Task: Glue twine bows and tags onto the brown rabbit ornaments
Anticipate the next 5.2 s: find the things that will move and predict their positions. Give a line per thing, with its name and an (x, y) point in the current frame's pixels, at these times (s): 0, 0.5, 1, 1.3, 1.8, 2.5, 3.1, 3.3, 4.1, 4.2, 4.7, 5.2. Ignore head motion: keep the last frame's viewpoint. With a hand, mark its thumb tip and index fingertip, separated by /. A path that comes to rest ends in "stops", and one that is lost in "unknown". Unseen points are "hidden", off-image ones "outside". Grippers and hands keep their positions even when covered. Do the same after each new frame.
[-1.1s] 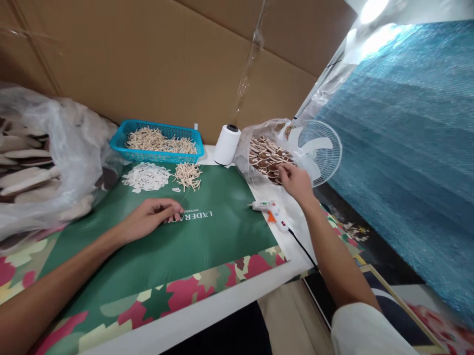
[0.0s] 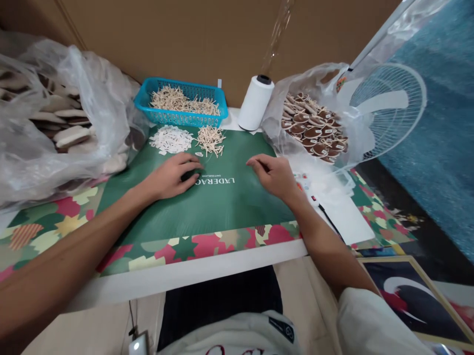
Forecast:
left hand: (198, 175)/(203, 169) (199, 173)/(204, 174) (201, 173)/(204, 173) (198, 168)/(202, 168) (188, 166)/(190, 169) (200, 187)/(200, 198) (203, 196)/(229, 192) (200, 193)/(230, 186) (204, 191)/(231, 179) stops
right hand: (251, 161)/(247, 167) (251, 184)/(245, 179) (240, 198)/(233, 196) (239, 198)/(231, 195) (238, 197)/(232, 197) (227, 215)/(217, 197) (229, 202)/(233, 194) (231, 198)/(236, 190) (235, 186)/(234, 191) (237, 184)/(235, 189) (246, 178)/(243, 182) (250, 175)/(249, 181)

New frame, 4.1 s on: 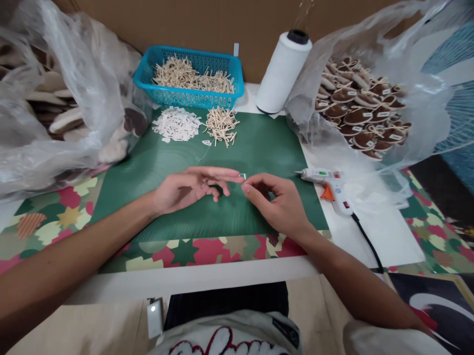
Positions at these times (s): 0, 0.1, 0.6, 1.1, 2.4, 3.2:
left hand: (205, 191)/(239, 177) (208, 193)/(239, 178) (211, 193)/(239, 180) (208, 190)/(237, 181) (214, 196)/(227, 199) (224, 203)/(230, 202)
right hand: (244, 186)/(243, 192) (247, 184)/(244, 190) (259, 178)/(255, 183) (265, 174)/(263, 182) (238, 193)/(233, 195) (234, 202)/(237, 210)

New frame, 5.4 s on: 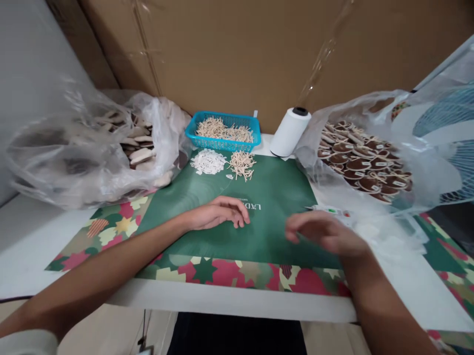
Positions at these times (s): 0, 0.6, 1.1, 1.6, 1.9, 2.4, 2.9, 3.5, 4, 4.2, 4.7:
plain brown rabbit ornament: hidden (147, 159) (184, 177) (214, 195) (218, 199) (215, 202) (213, 198) (223, 220) (225, 217) stops
left hand: (239, 221)/(247, 223) (152, 163)/(155, 162) (192, 170)/(202, 175) (226, 198)/(222, 192) (227, 197)/(226, 201) (229, 197)/(228, 205) (227, 197)/(231, 192) (234, 222)/(247, 222) (235, 219)/(248, 216) (236, 217)/(247, 215) (238, 216)/(247, 216)
right hand: (298, 235)/(277, 231) (254, 225)/(255, 231) (255, 216)/(250, 215) (255, 221)/(251, 223) (255, 228)/(249, 227) (255, 229)/(248, 228) (253, 227)/(247, 225) (255, 221)/(249, 221) (256, 222)/(248, 217) (256, 222)/(248, 221) (258, 219)/(250, 216)

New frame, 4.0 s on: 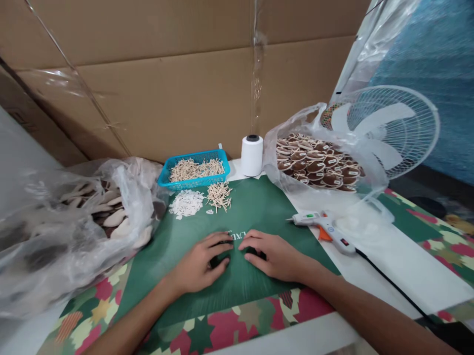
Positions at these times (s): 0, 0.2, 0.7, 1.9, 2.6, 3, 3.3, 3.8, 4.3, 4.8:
plain brown rabbit ornament: (215, 261) (215, 260) (215, 257) (200, 245) (203, 245) (202, 246) stops
white thread strand: hidden hidden hidden hidden hidden (242, 196) (239, 207) (235, 212) hidden hidden
left hand: (226, 260)/(237, 253) (226, 258)/(237, 251) (227, 255)/(237, 252) (213, 239)/(216, 241) (214, 238)/(217, 240) (214, 238)/(217, 241) (213, 238)/(216, 242) (213, 237)/(216, 242) (211, 237)/(215, 241) (207, 237)/(212, 243)
right hand: (247, 256)/(239, 253) (247, 257)/(240, 257) (248, 252)/(240, 250) (239, 197)/(237, 188) (234, 196)/(239, 191) (241, 219)/(244, 217) (240, 253)/(239, 254) (236, 263)/(237, 266) (234, 117)/(228, 124) (315, 84)/(308, 88)

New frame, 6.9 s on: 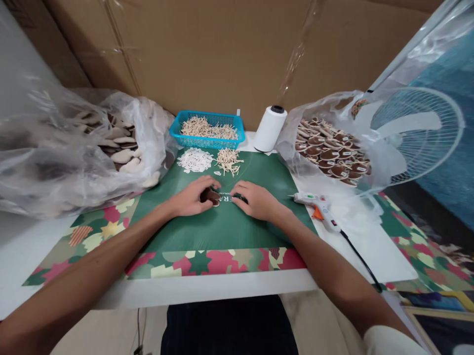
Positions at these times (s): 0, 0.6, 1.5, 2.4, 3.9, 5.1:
left hand: (213, 201)/(219, 191) (220, 201)/(223, 190) (221, 204)/(226, 191) (220, 206)/(220, 196) (218, 206)/(218, 203) (220, 197)/(214, 195)
right hand: (232, 200)/(230, 199) (238, 193)/(245, 205) (226, 209)/(220, 199) (227, 208)/(220, 201) (236, 193)/(241, 184) (234, 190)/(235, 187)

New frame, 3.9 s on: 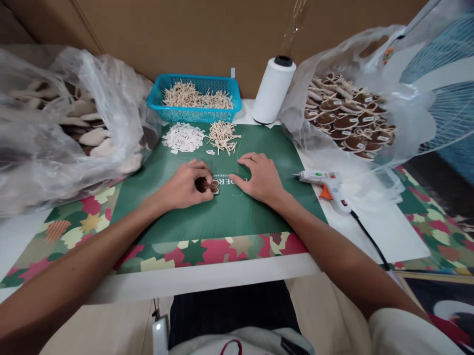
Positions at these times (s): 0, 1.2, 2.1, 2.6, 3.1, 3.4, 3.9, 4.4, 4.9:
plain brown rabbit ornament: (206, 185) (200, 177) (206, 181) (201, 179) (204, 182) (205, 183) (222, 208) (246, 234) (256, 264)
white thread strand: hidden (235, 153) (220, 196) (226, 191) (226, 197) (243, 173) (247, 195) (257, 191) (278, 218)
left hand: (211, 192)/(210, 189) (210, 182)/(204, 180) (212, 190)/(210, 184) (213, 187)/(206, 182) (210, 190)/(207, 183) (210, 192)/(208, 186) (218, 215)/(225, 211) (250, 240)/(249, 236) (268, 273)/(264, 262)
right hand: (231, 176)/(236, 165) (226, 173)/(228, 169) (216, 230)/(221, 240) (237, 171)/(229, 177) (240, 205)/(236, 203) (249, 205)/(251, 212) (248, 273)/(249, 286) (251, 284)/(248, 292) (287, 269)/(279, 275)

